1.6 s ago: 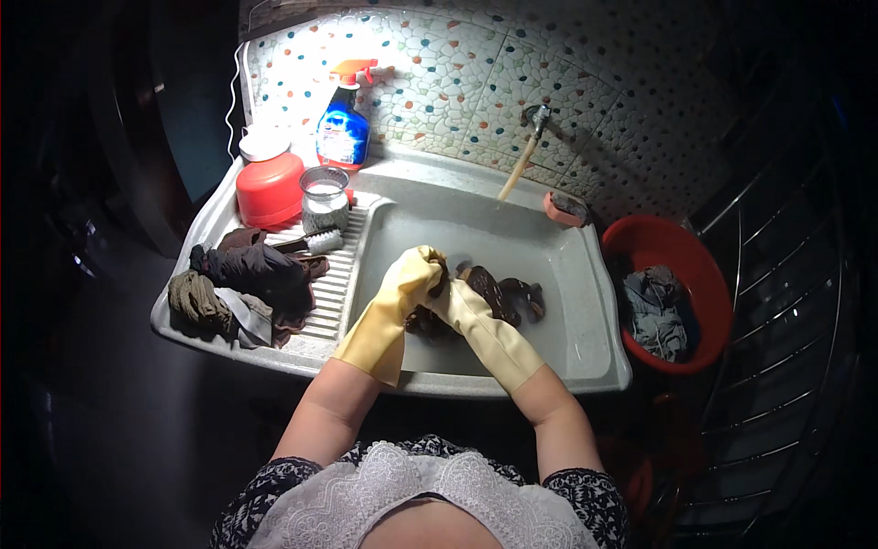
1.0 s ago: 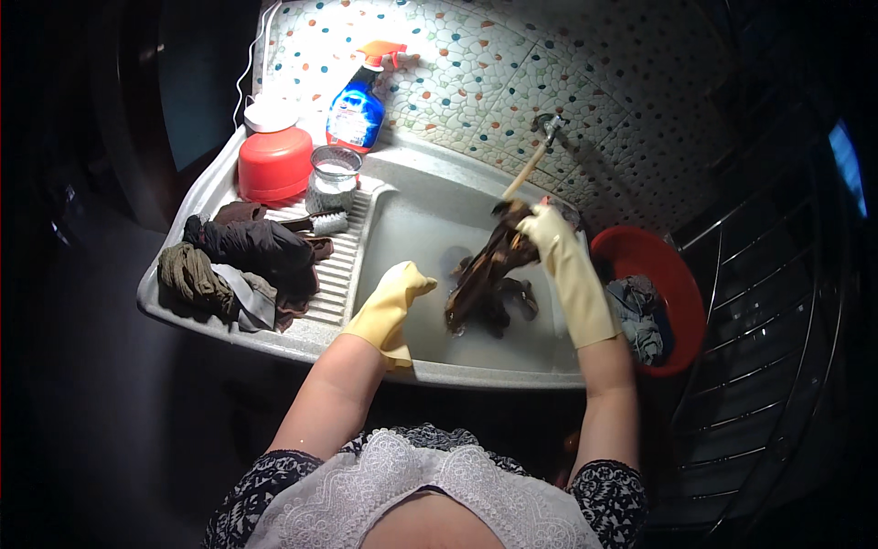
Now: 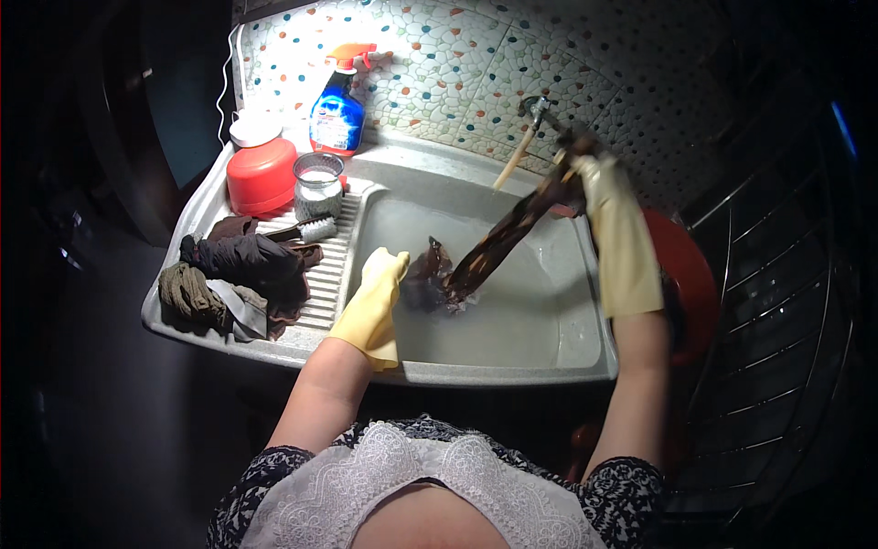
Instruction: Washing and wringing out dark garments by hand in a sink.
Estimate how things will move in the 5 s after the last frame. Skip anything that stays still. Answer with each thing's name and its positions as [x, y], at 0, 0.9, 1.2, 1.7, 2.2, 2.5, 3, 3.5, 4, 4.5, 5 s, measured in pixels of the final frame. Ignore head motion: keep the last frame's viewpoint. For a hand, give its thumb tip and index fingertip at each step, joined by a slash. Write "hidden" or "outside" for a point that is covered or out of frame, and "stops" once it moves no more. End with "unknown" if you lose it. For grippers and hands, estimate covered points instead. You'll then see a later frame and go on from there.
dark brown patterned garment: [505, 236] [568, 206] [514, 286] [519, 244] [485, 295] [444, 298] [508, 225] [489, 246] [495, 248] [491, 258] [477, 275]
left hand: [434, 254]/[415, 253] [499, 288]/[488, 251] [460, 276]/[455, 272] [542, 209]/[542, 185] [487, 263]/[477, 236] [460, 278]/[444, 245] [486, 293]/[486, 267] [487, 237]/[495, 222] [493, 234]/[504, 228] [488, 254]/[496, 251] [460, 244]/[479, 255]
right hand: [602, 142]/[596, 131] [686, 142]/[673, 122] [574, 234]/[568, 221] [521, 261]/[534, 227] [465, 269]/[464, 266] [470, 280]/[479, 285] [546, 222]/[546, 218] [515, 268]/[513, 250] [471, 252]/[474, 233] [486, 252]/[479, 239] [497, 250]/[491, 241]

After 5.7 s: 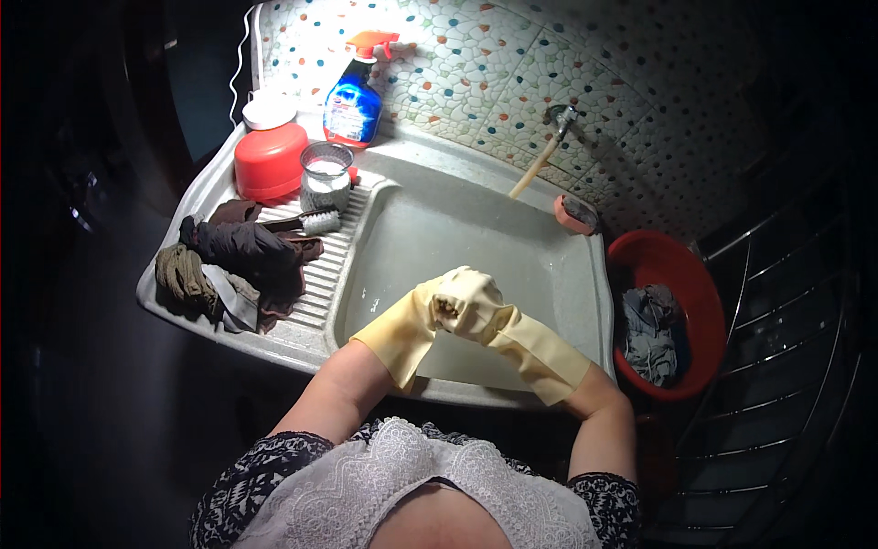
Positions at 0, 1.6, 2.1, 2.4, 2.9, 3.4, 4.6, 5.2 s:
dark brown patterned garment: [447, 305] [455, 303] [468, 302] [479, 268] [457, 296] [454, 363] [641, 317] [690, 357]
left hand: [482, 319]/[485, 312] [444, 286]/[459, 281] [479, 271]/[495, 275] [448, 231]/[474, 239] [482, 295]/[487, 297] [488, 331]/[490, 327] [469, 274]/[470, 294] [444, 262]/[449, 278]
right hand: [474, 282]/[463, 279] [448, 295]/[443, 279] [480, 275]/[473, 269] [514, 245]/[512, 237] [446, 337]/[434, 315] [452, 362]/[447, 352] [655, 325]/[652, 321] [689, 317]/[704, 331]

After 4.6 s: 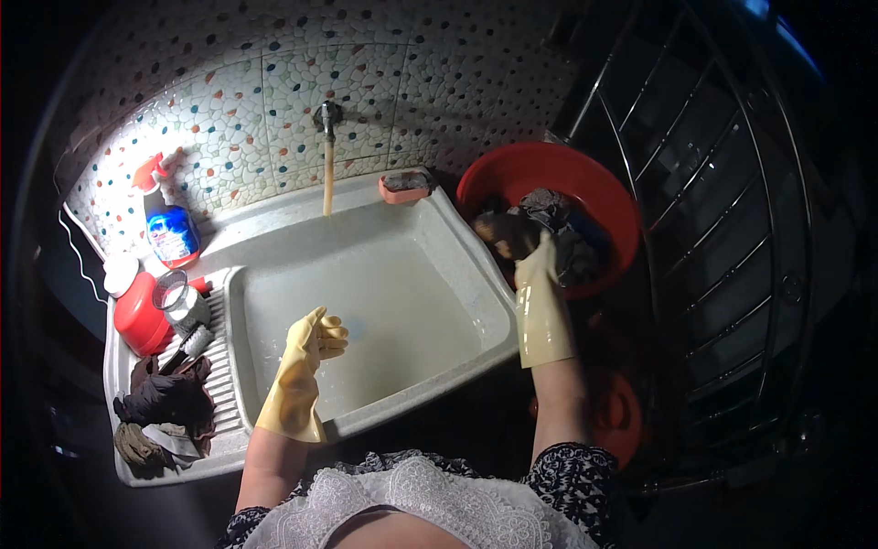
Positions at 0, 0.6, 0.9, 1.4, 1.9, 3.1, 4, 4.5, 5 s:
dark brown patterned garment: [506, 233] [587, 233] [574, 238] stops
small blue drain plug: [357, 328] [357, 328] [357, 328] [357, 328] hidden [287, 211] [273, 218] stops
left hand: [321, 309]/[336, 324] [303, 311]/[317, 321] [290, 296]/[303, 307] [255, 318]/[265, 329] [297, 334]/[295, 352] [302, 331]/[304, 352] [282, 357]/[256, 343] [312, 299]/[274, 294] [393, 298]/[364, 278]
right hand: [531, 229]/[529, 228] [564, 199]/[590, 200] [455, 204]/[460, 191] [345, 326]/[353, 328] [352, 327]/[353, 332] [292, 220]/[301, 209] [401, 275]/[404, 269] [423, 258]/[427, 242] [420, 271]/[424, 255]

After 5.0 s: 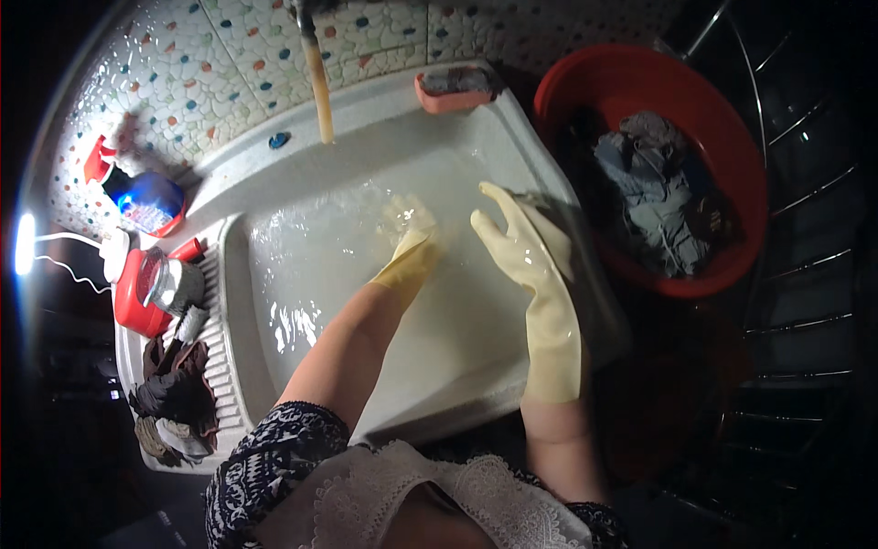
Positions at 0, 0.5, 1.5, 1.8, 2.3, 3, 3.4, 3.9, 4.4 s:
left hand: [446, 229]/[409, 201] [476, 295]/[478, 262] [432, 311]/[446, 298] [428, 248]/[444, 234] [401, 213]/[410, 182] [327, 285]/[317, 250] [360, 361]/[360, 328] [411, 328]/[407, 296] [403, 309]/[394, 278]
right hand: [481, 220]/[491, 192] [464, 222]/[471, 194] [455, 230]/[462, 204] [446, 235]/[453, 208] [434, 243]/[438, 217] [432, 244]/[433, 218] [431, 244]/[432, 221] stops

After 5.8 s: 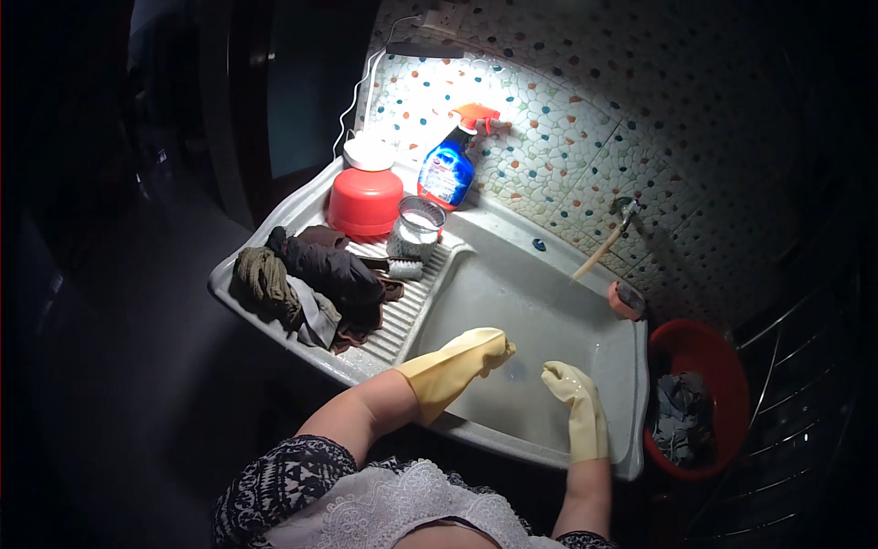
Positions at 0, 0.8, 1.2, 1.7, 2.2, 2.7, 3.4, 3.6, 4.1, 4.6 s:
left hand: [490, 345]/[476, 362] [506, 351]/[483, 352] [501, 353]/[481, 354] [493, 355]/[472, 357] [484, 326]/[460, 333] [478, 338]/[452, 337] [499, 361]/[483, 359] [495, 352]/[483, 350] [474, 343]/[457, 345] [487, 338]/[464, 339]
right hand: [535, 367]/[537, 361] [534, 372]/[536, 369] [528, 369]/[527, 361] [522, 370]/[521, 360] [537, 366]/[536, 361] [540, 377]/[540, 375] [447, 392]/[445, 371] [429, 362]/[427, 338] [441, 312]/[442, 286] [510, 335]/[513, 315]

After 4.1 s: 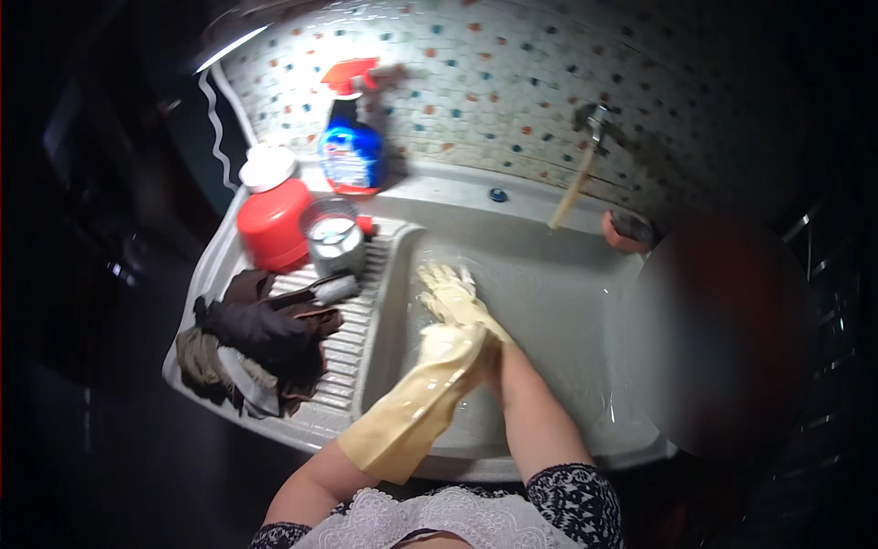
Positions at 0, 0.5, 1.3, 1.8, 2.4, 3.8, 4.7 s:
left hand: [462, 343]/[445, 349] [475, 335]/[449, 342] [484, 335]/[458, 351] [487, 338]/[463, 342] [473, 342]/[450, 344] [475, 333]/[447, 337] [468, 351]/[444, 353]
right hand: [429, 303]/[423, 273] [514, 307]/[514, 282] [552, 428]/[538, 402] [448, 391]/[429, 363] [516, 318]/[512, 285] [474, 382]/[471, 375] [643, 344]/[653, 329]

